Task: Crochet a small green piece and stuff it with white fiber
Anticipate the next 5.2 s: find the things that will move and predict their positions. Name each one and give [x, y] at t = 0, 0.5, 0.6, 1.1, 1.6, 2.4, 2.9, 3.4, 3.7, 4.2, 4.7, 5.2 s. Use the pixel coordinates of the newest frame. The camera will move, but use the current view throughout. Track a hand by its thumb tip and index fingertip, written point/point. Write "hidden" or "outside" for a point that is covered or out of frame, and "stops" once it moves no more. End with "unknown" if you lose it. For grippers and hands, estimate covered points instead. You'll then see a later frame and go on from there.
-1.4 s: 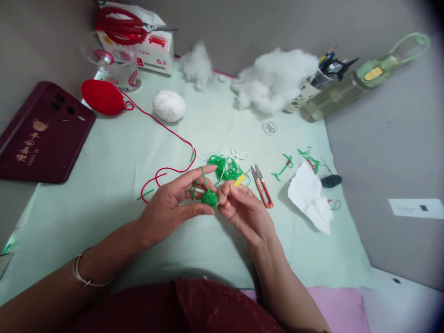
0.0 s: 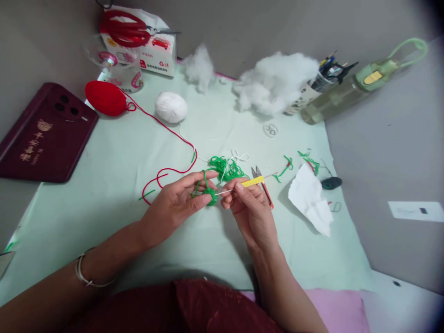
yellow-handled crochet hook: [248, 183] [249, 184] [249, 184] [251, 184] [251, 184] [252, 186] [242, 185] [233, 186] [237, 184] [254, 190] [261, 197] [255, 191]
left hand: [214, 195]/[217, 176] [213, 195]/[217, 179] [213, 196]/[217, 179] [214, 196]/[218, 180] [214, 195]/[218, 181] [214, 194]/[218, 182] [214, 200]/[224, 184] [218, 211]/[224, 181] [220, 207]/[218, 178] [218, 199]/[215, 179] [219, 199]/[218, 178] [220, 199]/[214, 170]
right hand: [235, 182]/[230, 189] [235, 183]/[228, 189] [235, 183]/[228, 189] [237, 183]/[230, 190] [238, 183]/[231, 189] [236, 185]/[229, 189] [232, 186]/[226, 193] [228, 191]/[224, 200] [229, 186]/[224, 191] [235, 187]/[229, 188] stops

